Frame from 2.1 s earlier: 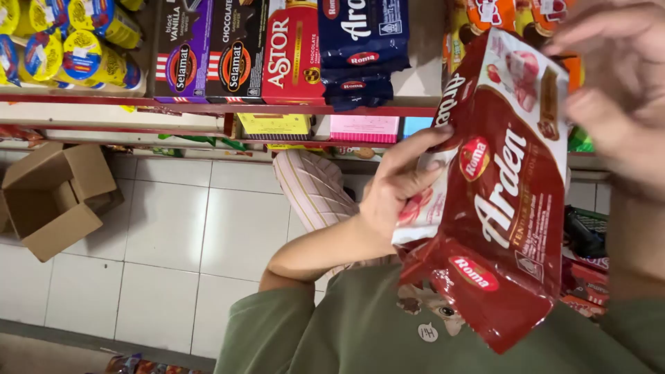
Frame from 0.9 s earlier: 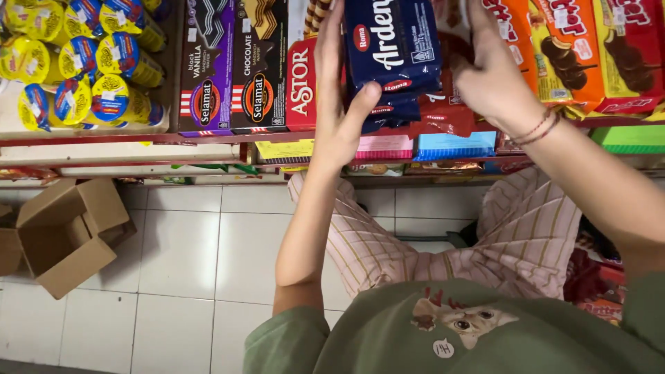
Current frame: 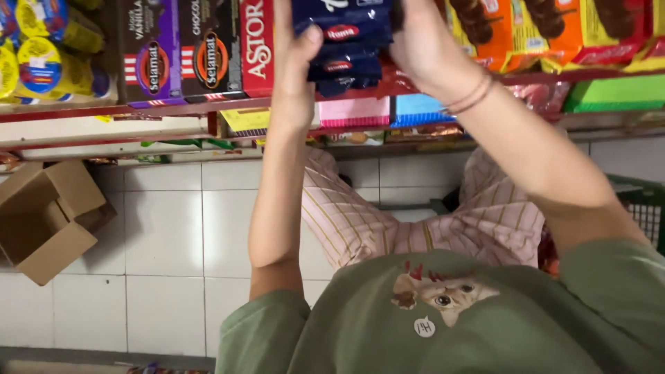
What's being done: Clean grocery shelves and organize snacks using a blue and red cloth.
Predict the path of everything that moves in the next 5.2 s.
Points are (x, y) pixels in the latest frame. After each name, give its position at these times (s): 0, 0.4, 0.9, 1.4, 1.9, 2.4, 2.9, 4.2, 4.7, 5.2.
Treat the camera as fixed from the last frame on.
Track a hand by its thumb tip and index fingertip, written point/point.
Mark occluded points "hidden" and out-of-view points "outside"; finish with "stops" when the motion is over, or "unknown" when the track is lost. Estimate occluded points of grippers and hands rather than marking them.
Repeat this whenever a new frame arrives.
dark blue Arden cookie pack: (343, 19) (334, 51) (336, 45) stops
black barcode scanner: hidden hidden (587, 242) (587, 242) (587, 242) (587, 242) (596, 261) (636, 299) (594, 282) (609, 275)
blue cloth: hidden hidden (553, 232) (553, 232) (553, 232) (596, 249) (659, 263) stops
dark red striped cloth: hidden hidden (584, 286) (584, 286) (647, 331) outside outside outside hidden hidden
left hand: (319, 39)/outside (287, 33)/(302, 27) (294, 145)/(275, 119) (636, 333)/outside (592, 304)/(628, 308) (603, 285)/(617, 277) (632, 271)/outside outside (592, 285)/(627, 301) outside
right hand: (396, 13)/outside (366, 22)/(330, 12) (546, 179)/(547, 111) (603, 326)/(652, 338) (615, 336)/(630, 336) outside outside outside outside outside

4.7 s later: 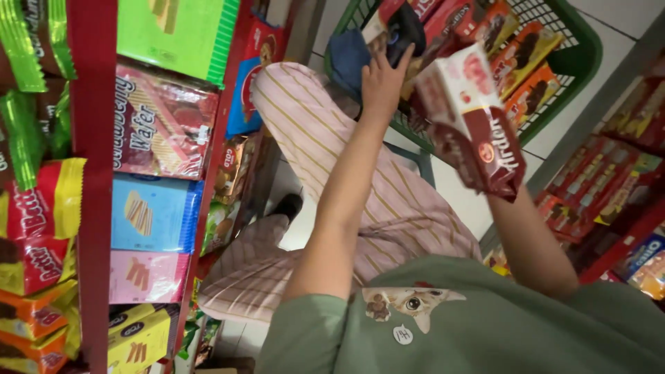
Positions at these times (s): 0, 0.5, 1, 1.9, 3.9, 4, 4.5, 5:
red Arden cookie pack: (473, 119) (475, 76) (332, 163) (128, 350) outside stops
black barcode scanner: (403, 33) (389, 37) (373, 41) stops
green plastic shopping basket: (468, 64) (468, 64) (468, 64) (468, 64) (468, 64) (468, 64) (468, 64) (466, 88)
dark green plastic stool: (418, 162) (418, 162) (418, 162) (418, 162) (418, 162) (418, 162) (321, 237) (326, 205)
left hand: (386, 70)/(411, 42) (404, 45)/(419, 12) (250, 170)/(224, 132) outside outside outside (319, 211)/(318, 195) (338, 205)/(339, 194)
right hand: (529, 94)/(474, 69) (509, 67)/(453, 61) (409, 171)/(341, 125) outside/(132, 312) outside outside (420, 148)/(421, 131) (441, 163)/(432, 138)

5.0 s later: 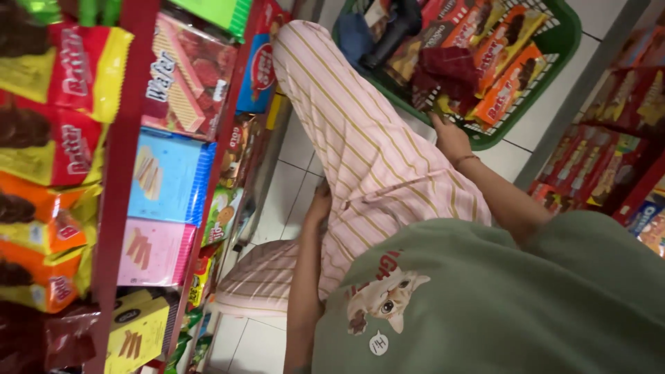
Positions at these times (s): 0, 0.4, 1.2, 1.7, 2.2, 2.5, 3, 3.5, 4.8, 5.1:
blue cloth: (354, 36) (354, 36) (354, 36) (354, 36) (354, 36) (354, 36) (328, 11) (327, 23) (441, 140) (381, 167)
orange Better biscuit pack: (504, 44) (504, 44) (504, 44) (486, 69) (470, 42) (501, 45) (490, 71) (464, 71) (405, 38) (401, 43)
green plastic shopping basket: (462, 57) (412, 55) (445, 50) (430, 27) stops
dark green plastic stool: (324, 189) (311, 194) (324, 186) (327, 190) (327, 190) (327, 190) (327, 190) (327, 190) hidden hidden
left hand: (338, 187)/(338, 178) (334, 187)/(336, 181) (355, 199)/(349, 182) (311, 171)/(310, 160) (330, 66)/(327, 47) (410, 64)/(421, 40) (341, 24)/(340, 7) (325, 29)/(318, 27) (434, 152)/(449, 125) (373, 186)/(348, 149)
right hand: (438, 137)/(430, 113) (390, 129)/(398, 116) (410, 112)/(412, 91) (480, 91)/(467, 54) (490, 77)/(487, 38) (500, 77)/(490, 58) (504, 103)/(471, 94) (484, 90)/(454, 85) (462, 29)/(431, 18) (471, 15)/outside

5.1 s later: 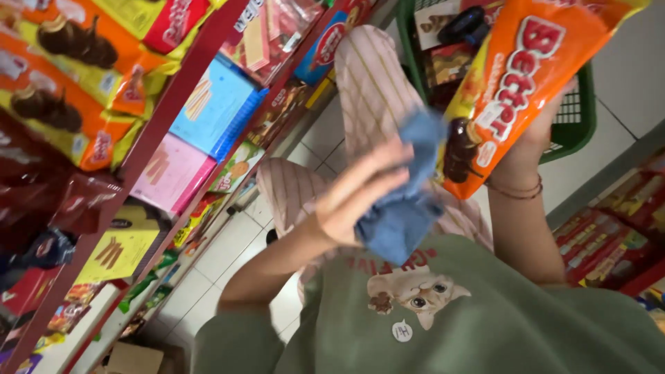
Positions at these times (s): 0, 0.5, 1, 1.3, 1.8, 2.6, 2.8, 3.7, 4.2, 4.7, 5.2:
blue cloth: (403, 192) (453, 128) (367, 198) (337, 157) (377, 161) (383, 142) (378, 121) (335, 174) (428, 165) (437, 131) (454, 25)
orange Better biscuit pack: (519, 88) (455, 143) (531, 89) (415, 135) (424, 101) (402, 176) (409, 152) (395, 147) (488, 87) (625, 126) (573, 192)
left hand: (410, 214)/(403, 169) (467, 139)/(481, 80) (382, 217)/(377, 176) (384, 181)/(363, 101) (401, 180)/(398, 142) (416, 153)/(366, 82) (404, 125)/(378, 82) (397, 180)/(356, 110) (436, 172)/(456, 136) (421, 138)/(446, 108) (456, 56)/(491, 5)
right hand: (568, 85)/(529, 45) (445, 114)/(434, 71) (562, 67)/(511, 34) (450, 127)/(406, 70) (433, 100)/(406, 81) (441, 91)/(400, 67) (428, 97)/(395, 69) (404, 121)/(383, 106) (515, 109)/(473, 62) outside (600, 202)/(601, 178)

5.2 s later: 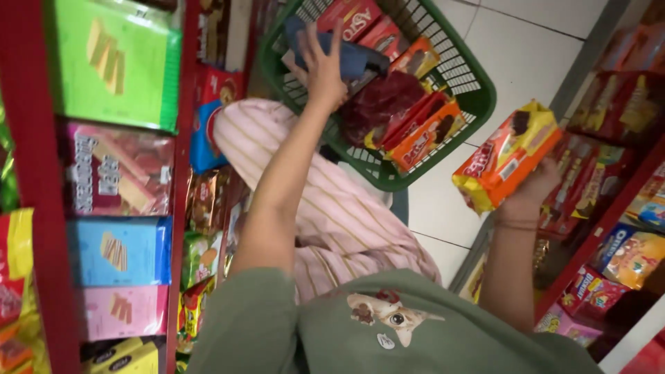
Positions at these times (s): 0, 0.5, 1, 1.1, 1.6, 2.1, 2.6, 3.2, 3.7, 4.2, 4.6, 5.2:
blue cloth: (330, 54) (336, 58) (336, 58) (336, 58) (336, 58) (336, 58) (336, 58) (336, 58) (336, 58) (336, 58) (336, 58) (374, 110)
dark red striped cloth: (379, 104) (409, 92) (427, 121) (387, 140) (369, 216) (179, 349) (226, 289) (202, 246) (227, 210) (403, 165) (348, 132) (392, 138)
orange Better biscuit pack: (509, 156) (516, 152) (479, 123) (462, 135) (452, 96) (341, 150) (382, 156) (319, 191) (338, 158) (499, 138) (534, 146) (528, 142)
left hand: (347, 79)/(345, 26) (389, 111)/(402, 97) (443, 183)/(440, 118) (421, 165)/(418, 114) (396, 260)/(401, 245) (350, 246)/(299, 227) (349, 272)/(312, 237) (313, 238)/(288, 222) (279, 179)/(257, 165) (394, 187)/(407, 172) (385, 137)/(390, 112) (376, 153)/(376, 152)
right hand: (544, 148)/(535, 122) (554, 143)/(512, 126) (491, 126)/(463, 110) (467, 130)/(449, 113) (463, 116)/(423, 102) (350, 180)/(297, 161) (326, 169)/(325, 141) (327, 197)/(295, 150) (341, 186)/(333, 155) (548, 137)/(510, 117) (581, 155)/(551, 128) (555, 147)/(533, 123)

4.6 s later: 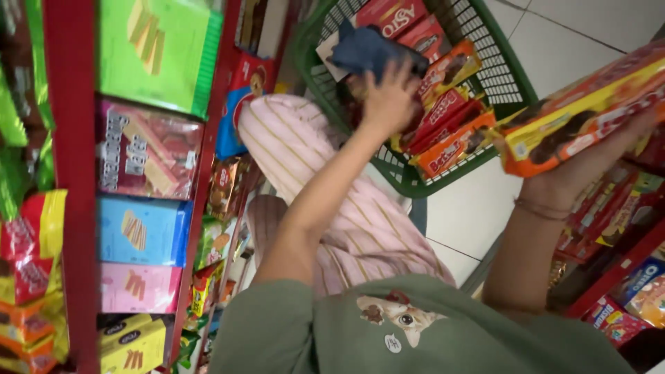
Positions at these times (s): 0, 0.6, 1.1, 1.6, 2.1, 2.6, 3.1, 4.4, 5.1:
black barcode scanner: (414, 62) (414, 62) (384, 48) (371, 23) (416, 162) (388, 123) (362, 33) (207, 194) hidden
blue cloth: (369, 52) (395, 67) (400, 101) (400, 101) (400, 101) (400, 101) (400, 101) (400, 101) hidden
dark red striped cloth: (364, 96) (414, 103) (414, 103) (414, 103) (414, 103) (414, 103) (414, 103) hidden hidden
orange Better biscuit pack: (582, 112) (574, 108) (539, 99) (507, 103) (496, 93) (478, 89) (461, 89) (196, 277) (17, 308)
left hand: (405, 102)/(412, 72) (395, 120)/(394, 119) (388, 45)/(380, 61) (370, 26)/(367, 25) (380, 207)/(396, 162) (377, 174)/(379, 130) (373, 77)/(349, 28) (161, 297)/(108, 292) (57, 328)/outside
right hand: (640, 124)/(606, 90) (609, 113)/(583, 85) (581, 101)/(556, 80) (553, 111)/(502, 86) (540, 92)/(467, 70) (524, 83)/(461, 53) (479, 107)/(456, 89) (277, 300)/(241, 221) (40, 296)/(23, 285)

